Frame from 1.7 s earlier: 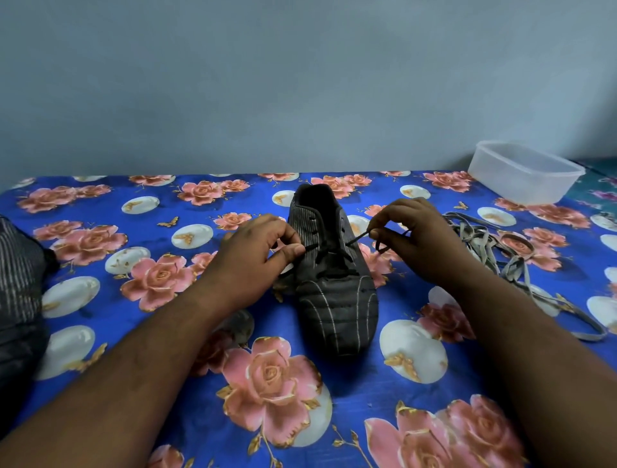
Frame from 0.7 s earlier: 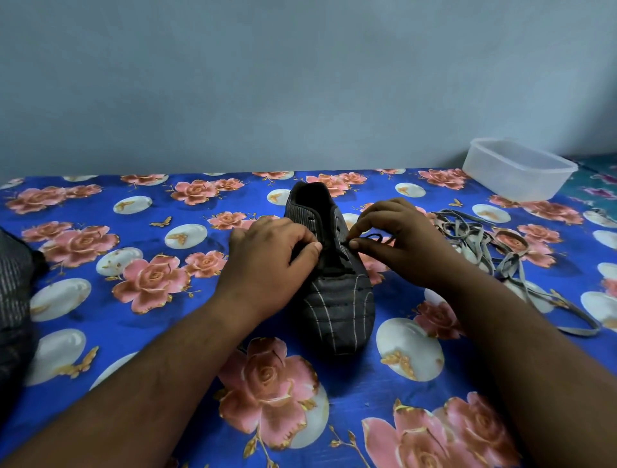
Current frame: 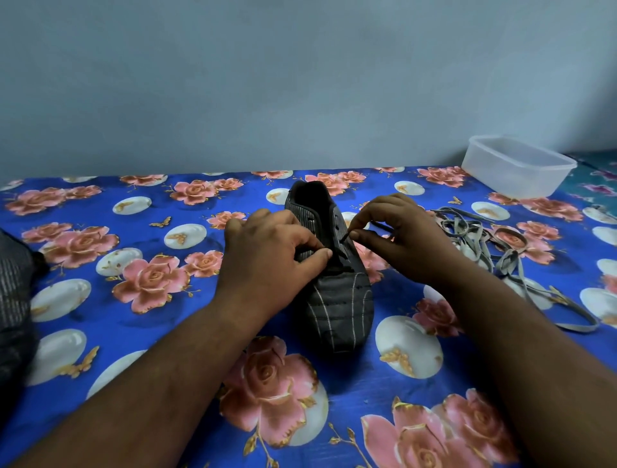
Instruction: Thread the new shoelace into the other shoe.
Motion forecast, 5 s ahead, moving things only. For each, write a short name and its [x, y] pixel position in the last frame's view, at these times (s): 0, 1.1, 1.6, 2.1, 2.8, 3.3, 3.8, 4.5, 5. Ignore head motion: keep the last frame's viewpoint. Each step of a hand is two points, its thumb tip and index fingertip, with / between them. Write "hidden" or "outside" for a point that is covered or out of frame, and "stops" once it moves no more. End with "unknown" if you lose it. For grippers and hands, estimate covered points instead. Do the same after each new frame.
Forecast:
black shoe with white stitching: [331, 267] [327, 267] [327, 267] [327, 267] [327, 267] [329, 267] [327, 271] [331, 282] [332, 283]
black shoelace: [337, 243] [333, 247] [329, 247] [328, 245] [342, 242] [347, 240] [372, 251] [325, 240] [324, 240]
left hand: [332, 244]/[318, 248] [306, 250]/[310, 251] [291, 247]/[287, 251] [288, 232]/[282, 259] [297, 231]/[286, 220] [332, 235]/[295, 208] [320, 229]/[303, 218] [327, 241]/[313, 222] [329, 243]/[308, 216]
right hand: [351, 234]/[355, 233] [354, 233]/[356, 232] [360, 232]/[361, 232] [357, 242]/[354, 238] [423, 215]/[407, 202] [376, 229]/[382, 229] [411, 178]/[413, 163] [334, 240]/[333, 245] [329, 242]/[325, 246]

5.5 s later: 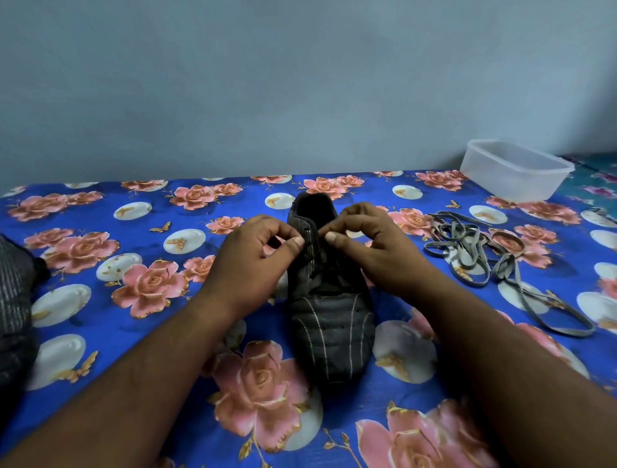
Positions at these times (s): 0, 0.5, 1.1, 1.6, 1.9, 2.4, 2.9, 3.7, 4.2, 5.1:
black shoelace: [316, 253] [305, 253] [307, 254] [316, 260] [311, 259] [308, 255] [310, 255] [320, 263] [310, 265] [311, 258]
left hand: [298, 240]/[297, 246] [214, 204]/[219, 212] [272, 224]/[264, 232] [296, 236]/[291, 242] [285, 236]/[285, 231] [272, 228]/[270, 229] [267, 214]/[268, 216] [296, 244]/[288, 240] [301, 246]/[294, 246] [302, 237]/[299, 251]
right hand: [328, 235]/[318, 230] [340, 234]/[327, 217] [339, 236]/[326, 217] [340, 236]/[327, 218] [340, 235]/[327, 218] [340, 232]/[328, 218] [340, 231]/[328, 217] [335, 252]/[347, 249] [325, 248]/[325, 246] [316, 249]/[320, 247]

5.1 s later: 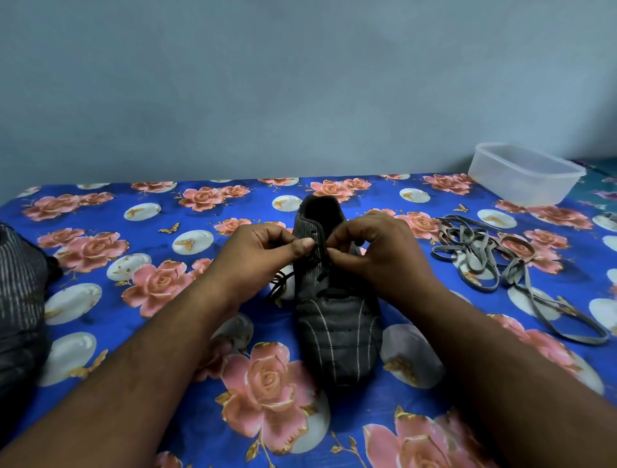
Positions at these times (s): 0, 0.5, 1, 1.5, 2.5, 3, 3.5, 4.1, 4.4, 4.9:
left hand: [310, 239]/[307, 254] [304, 243]/[305, 267] [305, 240]/[300, 253] [295, 243]/[285, 241] [304, 239]/[290, 248] [315, 246]/[307, 253] [314, 224]/[299, 262] [313, 242]/[309, 265] [312, 246]/[310, 257] [309, 243]/[298, 244]
right hand: [324, 251]/[328, 249] [334, 252]/[330, 252] [329, 251]/[325, 253] [329, 251]/[332, 252] [336, 262]/[344, 260] [326, 251]/[328, 248] [324, 250]/[327, 249] [330, 249]/[319, 249] [328, 252]/[325, 255] [326, 253]/[328, 254]

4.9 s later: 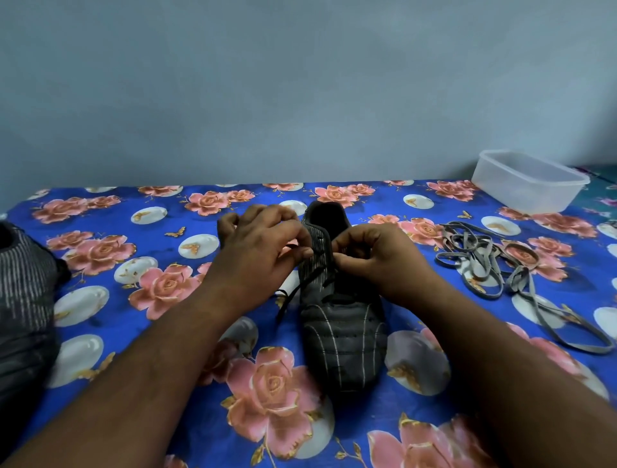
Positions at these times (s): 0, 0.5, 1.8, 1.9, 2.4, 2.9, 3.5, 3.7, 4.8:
black shoelace: [317, 269] [325, 268] [315, 261] [311, 265] [332, 257] [366, 243] [332, 252] [344, 259] [342, 252]
left hand: [314, 249]/[303, 250] [325, 245]/[314, 261] [314, 280]/[291, 297] [309, 267]/[296, 285] [327, 257]/[339, 264] [342, 267]/[330, 272] [339, 251]/[339, 261] [339, 254]/[337, 261] [307, 222]/[308, 234]
right hand: [330, 259]/[333, 260] [329, 253]/[325, 256] [336, 266]/[330, 246] [324, 279]/[317, 253] [337, 247]/[341, 244] [467, 164]/[468, 171] [336, 255]/[329, 257] [349, 240]/[350, 255] [377, 224]/[388, 246]

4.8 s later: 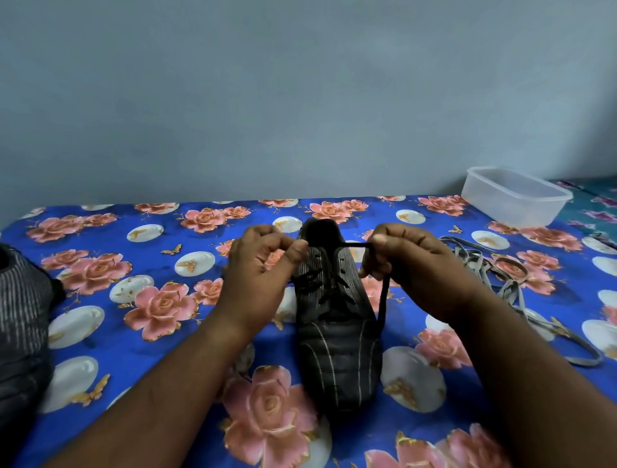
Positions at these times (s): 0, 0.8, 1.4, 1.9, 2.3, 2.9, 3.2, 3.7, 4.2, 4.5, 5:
black shoelace: [336, 270] [336, 266] [339, 270] [347, 280] [344, 284] [346, 272] [343, 286] [341, 290] [341, 277] stops
left hand: [303, 241]/[304, 252] [304, 242]/[303, 253] [331, 255]/[332, 245] [346, 260]/[346, 254] [331, 257]/[332, 257] [334, 265]/[336, 263] [333, 269]/[338, 265] [331, 269]/[337, 269] [297, 258]/[302, 247] [294, 260]/[295, 261] [294, 242]/[294, 277]
right hand: [370, 243]/[381, 264] [363, 239]/[360, 251] [351, 260]/[350, 260] [348, 262]/[349, 265] [347, 252]/[331, 246] [356, 254]/[343, 250] [356, 269]/[354, 265] [346, 277]/[349, 274] [406, 224]/[401, 228] [441, 224]/[439, 227] [370, 254]/[373, 257]

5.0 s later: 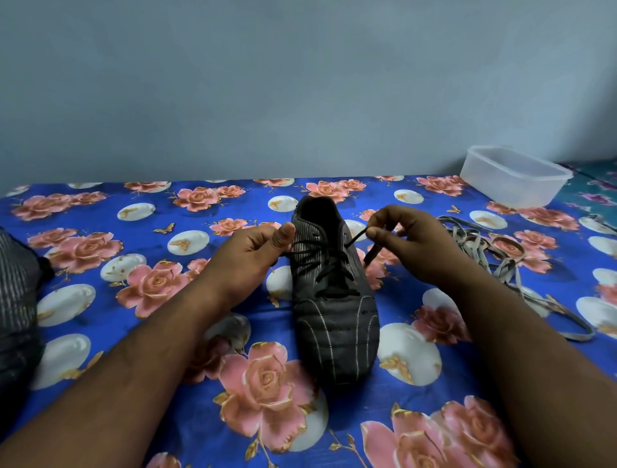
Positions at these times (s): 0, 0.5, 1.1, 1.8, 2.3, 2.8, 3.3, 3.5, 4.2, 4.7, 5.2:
black shoe with white stitching: [333, 290] [333, 290] [333, 290] [333, 290] [334, 289] [340, 299] stops
black shoelace: [334, 256] [334, 255] [332, 256] [332, 254] [336, 259] [345, 261] [331, 260] [330, 257] [315, 262] stops
left hand: [290, 218]/[290, 255] [297, 253]/[289, 260] [293, 248]/[289, 262] [292, 247]/[288, 259] [309, 236]/[320, 217] [311, 240]/[320, 226] [321, 245]/[323, 221] [315, 245]/[317, 234] [234, 210]/[235, 216] [296, 236]/[292, 241] [272, 213]/[265, 212]
right hand: [368, 232]/[371, 235] [390, 216]/[388, 208] [362, 236]/[363, 243] [364, 234]/[365, 243] [374, 257]/[379, 252] [357, 221]/[360, 224] [333, 244]/[330, 243] [331, 244]/[327, 241] [353, 229]/[344, 227] stops

